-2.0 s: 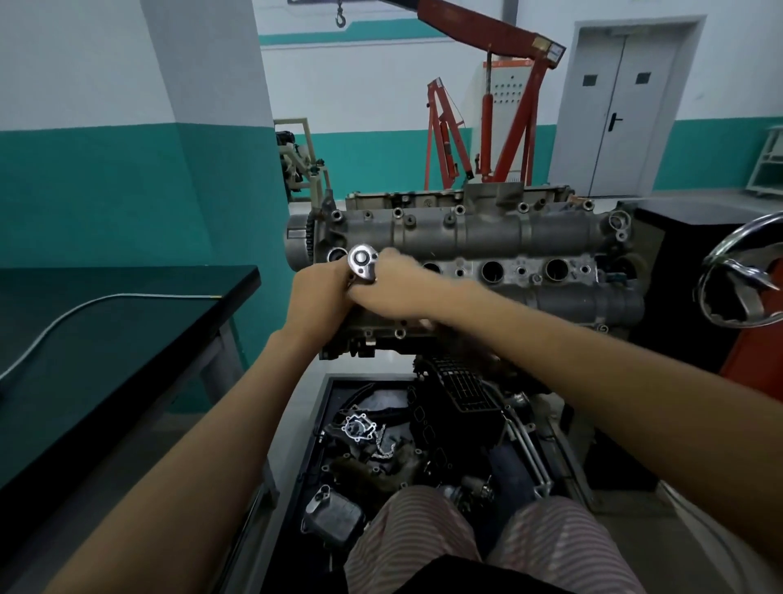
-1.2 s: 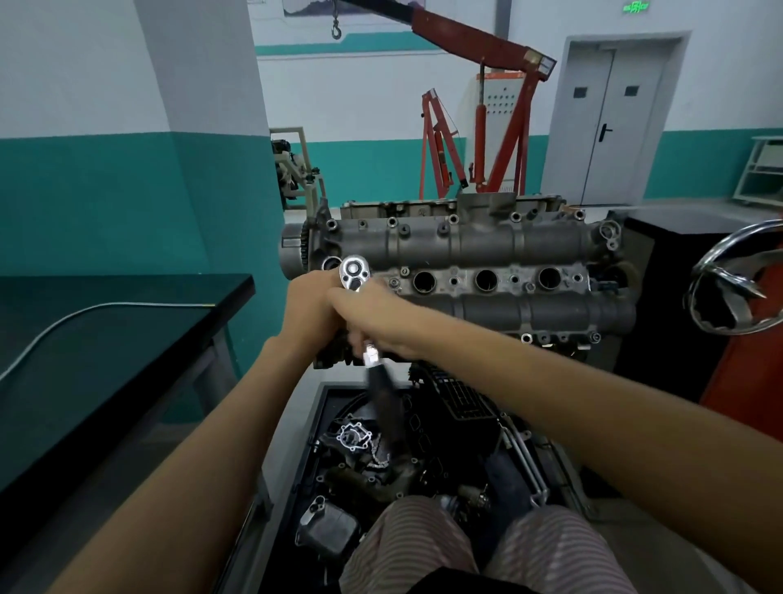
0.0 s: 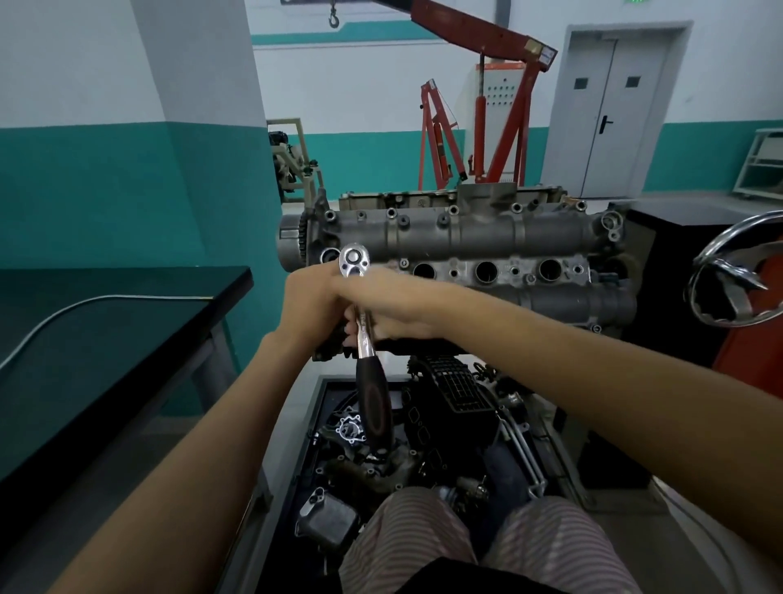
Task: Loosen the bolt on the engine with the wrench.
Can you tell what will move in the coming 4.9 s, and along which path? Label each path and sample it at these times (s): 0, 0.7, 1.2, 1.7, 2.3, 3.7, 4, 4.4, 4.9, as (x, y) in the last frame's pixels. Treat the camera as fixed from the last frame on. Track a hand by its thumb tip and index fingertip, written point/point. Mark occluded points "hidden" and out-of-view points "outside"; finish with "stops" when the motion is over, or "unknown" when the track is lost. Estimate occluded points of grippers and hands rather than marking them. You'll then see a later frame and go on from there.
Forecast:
ratchet wrench with black and red handle: (366, 349) (443, 274) (443, 255) (443, 251) (414, 323) (427, 314) (446, 255) (447, 259) (439, 232)
left hand: (349, 287)/(342, 298) (358, 269)/(347, 286) (361, 270)/(344, 287) (362, 268)/(341, 287) (359, 273)/(341, 288) (360, 272)/(340, 286) (363, 265)/(349, 272) (361, 268)/(348, 274) (368, 264)/(348, 275)
right hand: (332, 296)/(338, 307) (386, 266)/(389, 256) (382, 267)/(388, 250) (386, 267)/(390, 249) (363, 318)/(373, 302) (363, 307)/(384, 285) (391, 251)/(408, 242) (383, 259)/(400, 251) (394, 245)/(400, 234)

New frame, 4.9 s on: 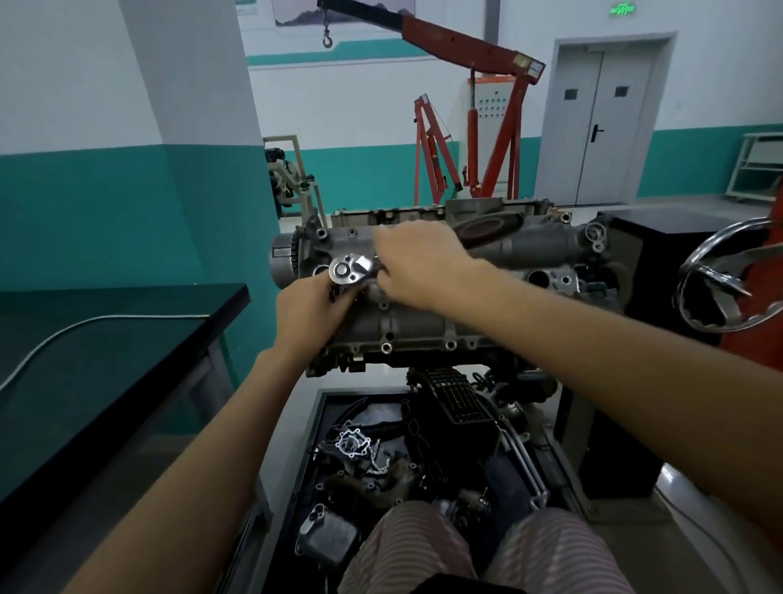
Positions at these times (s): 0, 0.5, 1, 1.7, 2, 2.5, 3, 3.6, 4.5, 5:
ratchet wrench with black and red handle: (426, 249) (421, 256) (416, 320) (420, 314) (430, 293) (386, 355) (351, 361) (400, 346) (347, 365) (347, 362)
left hand: (359, 280)/(339, 292) (355, 284)/(336, 300) (344, 292)/(336, 303) (340, 292)/(333, 310) (353, 286)/(346, 282) (341, 291)/(334, 308) (333, 297)/(323, 318) (339, 293)/(330, 308) stops
right hand: (382, 262)/(388, 251) (371, 283)/(376, 263) (329, 299)/(374, 301) (323, 259)/(360, 304) (314, 263)/(368, 301) (321, 262)/(341, 315) (317, 292)/(324, 328) (309, 263)/(344, 323) (332, 254)/(331, 308) (336, 247)/(336, 310)

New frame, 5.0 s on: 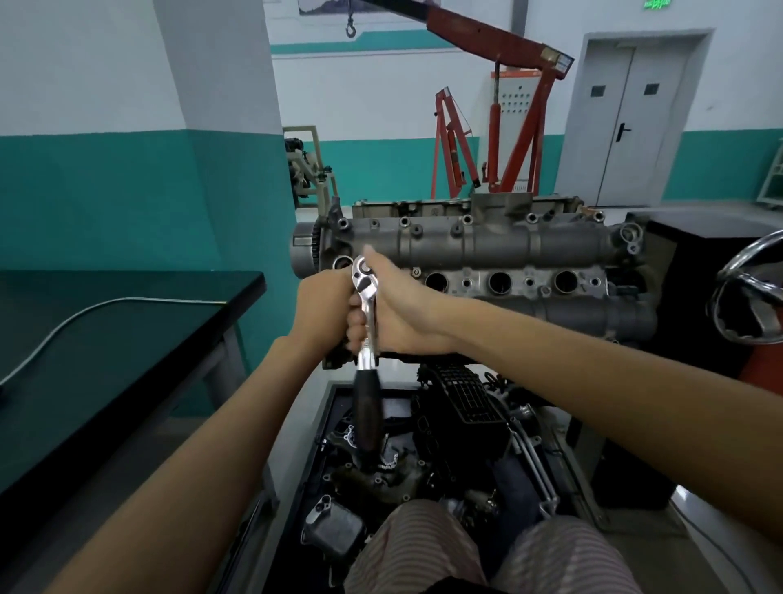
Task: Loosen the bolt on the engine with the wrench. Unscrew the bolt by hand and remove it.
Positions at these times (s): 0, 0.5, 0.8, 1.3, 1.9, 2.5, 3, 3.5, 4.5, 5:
ratchet wrench with black and red handle: (367, 356) (416, 341) (397, 350) (374, 358) (403, 352) (391, 313) (428, 209) (424, 210) stops
left hand: (361, 284)/(353, 301) (364, 284)/(355, 300) (359, 287)/(353, 304) (359, 287)/(352, 302) (364, 283)/(362, 284) (361, 283)/(351, 305) (381, 274)/(377, 275) (376, 277)/(373, 252) (382, 275)/(361, 274) (379, 275)/(362, 280)
right hand: (360, 238)/(358, 303) (344, 238)/(364, 304) (350, 257)/(354, 310) (356, 254)/(352, 315) (361, 254)/(358, 309) (338, 215)/(339, 270) (391, 216)/(384, 207) (404, 202)/(416, 206) (372, 282)/(375, 278) (365, 288)/(376, 270)

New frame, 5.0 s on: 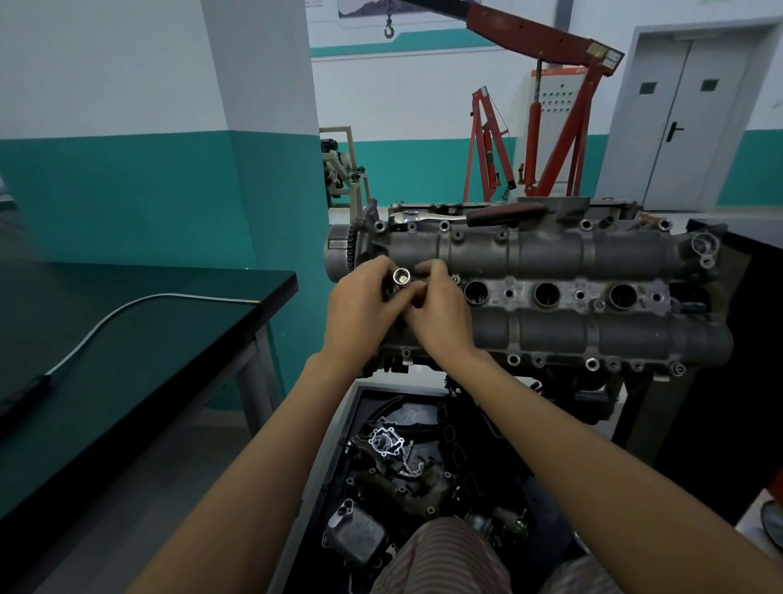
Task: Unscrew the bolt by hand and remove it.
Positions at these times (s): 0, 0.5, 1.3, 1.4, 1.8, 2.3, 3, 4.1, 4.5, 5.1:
left hand: (416, 282)/(398, 286) (416, 272)/(391, 287) (417, 283)/(412, 260) (414, 281)/(413, 266) (420, 280)/(413, 266) (417, 281)/(409, 266) (417, 276)/(395, 287) (424, 282)/(401, 279) (421, 279)/(397, 283) (418, 283)/(394, 292)
right hand: (400, 294)/(412, 276) (399, 291)/(408, 280) (407, 289)/(404, 290) (408, 288)/(401, 281) (409, 291)/(404, 288) (409, 289)/(404, 289) (404, 293)/(403, 267) (406, 291)/(408, 292) (403, 294)/(408, 284) (407, 291)/(408, 291)

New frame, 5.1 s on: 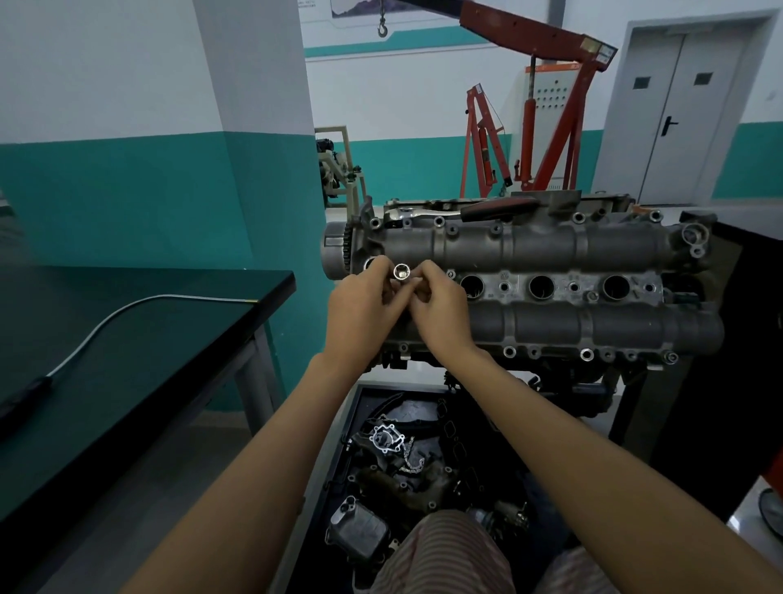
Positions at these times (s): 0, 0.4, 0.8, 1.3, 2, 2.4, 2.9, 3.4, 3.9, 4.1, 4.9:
left hand: (413, 278)/(390, 287) (399, 242)/(393, 215) (384, 269)/(413, 254) unknown
right hand: (403, 286)/(404, 286) (407, 286)/(425, 250) (405, 220)/(375, 218) (395, 238)/(401, 226) (409, 194)/(418, 186) (426, 207)/(394, 209) (397, 291)/(407, 268) (402, 290)/(401, 273) (403, 289)/(391, 274) (395, 294)/(405, 278) (403, 289)/(410, 287)

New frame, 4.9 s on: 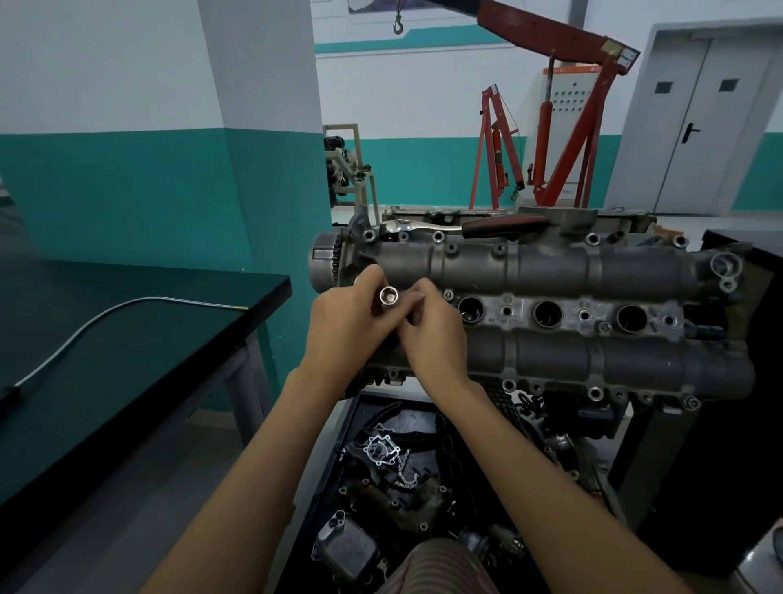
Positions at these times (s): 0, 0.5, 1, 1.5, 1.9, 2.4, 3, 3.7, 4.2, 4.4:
left hand: (418, 292)/(382, 297) (410, 294)/(378, 298) (407, 293)/(379, 297) (412, 296)/(378, 302) (398, 295)/(388, 290) (397, 297)/(389, 287) (404, 296)/(381, 296) (412, 299)/(393, 283) (405, 300)/(379, 300) (401, 301)/(399, 278)
right hand: (396, 309)/(403, 307) (388, 307)/(398, 301) (383, 309)/(395, 292) (386, 311)/(395, 285) (395, 303)/(386, 282) (398, 304)/(387, 282) (393, 307)/(389, 285) (398, 307)/(389, 296) (394, 307)/(397, 301) (397, 305)/(388, 288)

